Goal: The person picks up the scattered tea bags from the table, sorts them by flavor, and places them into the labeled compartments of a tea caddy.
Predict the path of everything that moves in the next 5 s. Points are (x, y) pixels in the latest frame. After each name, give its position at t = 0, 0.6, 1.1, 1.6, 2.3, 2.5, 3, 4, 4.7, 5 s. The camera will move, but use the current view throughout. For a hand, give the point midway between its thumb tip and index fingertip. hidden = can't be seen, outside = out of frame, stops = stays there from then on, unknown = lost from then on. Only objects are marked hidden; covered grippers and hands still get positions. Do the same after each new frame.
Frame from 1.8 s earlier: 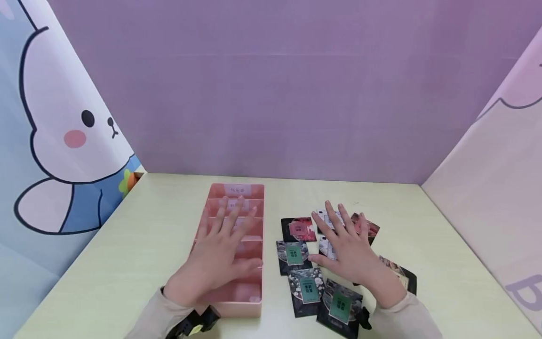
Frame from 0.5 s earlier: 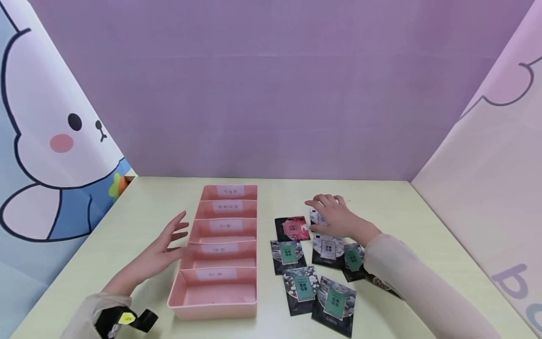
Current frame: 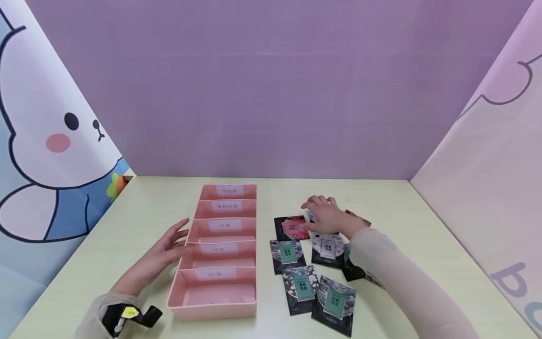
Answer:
red and black tea bag: (291, 228) (291, 228) (291, 227) (287, 231) (286, 233) (286, 231) (286, 224) (287, 216) (282, 209) (279, 208)
right hand: (300, 217) (297, 224) (296, 225) (297, 221) (291, 228) (291, 225) (293, 214) (296, 205) (292, 196) (288, 192)

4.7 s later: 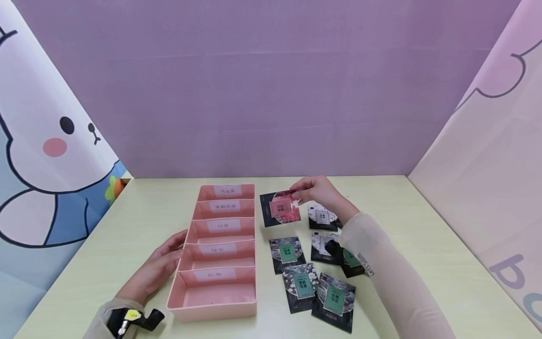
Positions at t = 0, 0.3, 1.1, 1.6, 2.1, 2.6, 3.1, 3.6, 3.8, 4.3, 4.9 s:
red and black tea bag: (280, 208) (276, 207) (262, 215) (252, 231) (243, 249) (235, 270) (230, 282) (232, 289) (232, 289) (227, 290) (227, 287)
right hand: (289, 194) (286, 191) (273, 195) (260, 207) (245, 222) (231, 242) (220, 260) (215, 275) (216, 276) (216, 274) (223, 268)

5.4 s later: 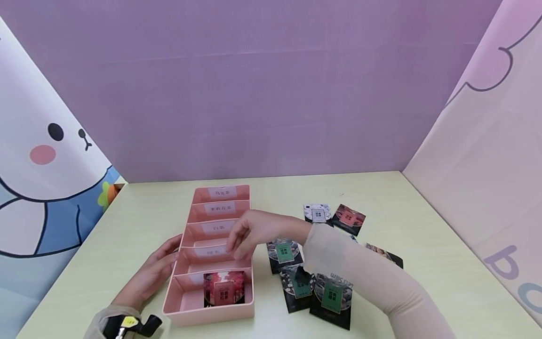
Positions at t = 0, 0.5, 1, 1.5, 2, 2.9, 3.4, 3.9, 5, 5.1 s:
white and black tea bag: (318, 216) (318, 216) (318, 216) (318, 216) (318, 216) (318, 216) (317, 220) (315, 221) (307, 217) (305, 216)
right hand: (230, 255) (251, 237) (271, 228) (292, 219) (313, 210) (325, 203) (322, 205) (322, 210) (318, 204) (317, 203)

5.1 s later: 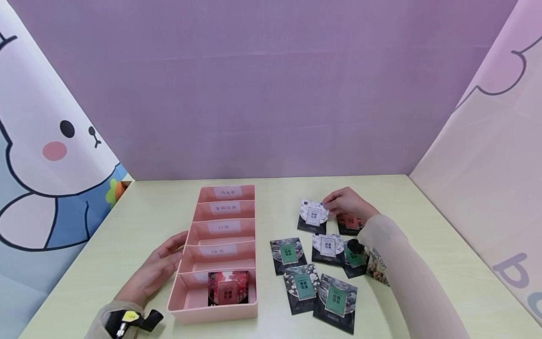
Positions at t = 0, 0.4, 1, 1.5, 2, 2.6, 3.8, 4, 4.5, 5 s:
white and black tea bag: (313, 217) (307, 214) (295, 210) (285, 207) (275, 206) (262, 209) (234, 219) (232, 222) (229, 229) (230, 232)
right hand: (322, 205) (316, 202) (304, 196) (294, 193) (286, 192) (273, 194) (246, 204) (243, 209) (240, 217) (238, 222)

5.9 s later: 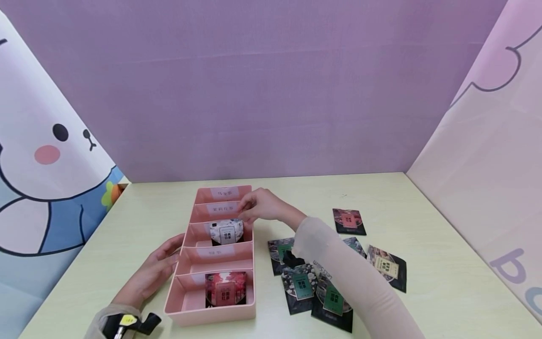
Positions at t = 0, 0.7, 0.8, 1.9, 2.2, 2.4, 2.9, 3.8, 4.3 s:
right hand: (237, 216) (253, 205) (257, 203) (310, 194) (324, 194) (331, 195) (345, 202) (348, 212) (347, 214)

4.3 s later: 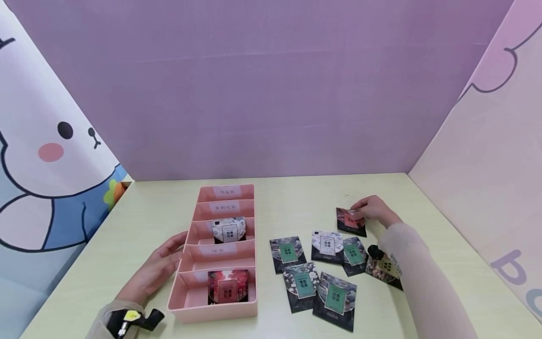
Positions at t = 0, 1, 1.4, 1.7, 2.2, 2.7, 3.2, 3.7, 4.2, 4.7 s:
red and black tea bag: (351, 221) (352, 221) (352, 219) (350, 215) (343, 211) (337, 204) (326, 204) (313, 208) (297, 214) (281, 220)
right hand: (350, 214) (355, 210) (356, 208) (357, 205) (351, 200) (346, 193) (337, 191) (323, 193) (307, 199) (291, 204)

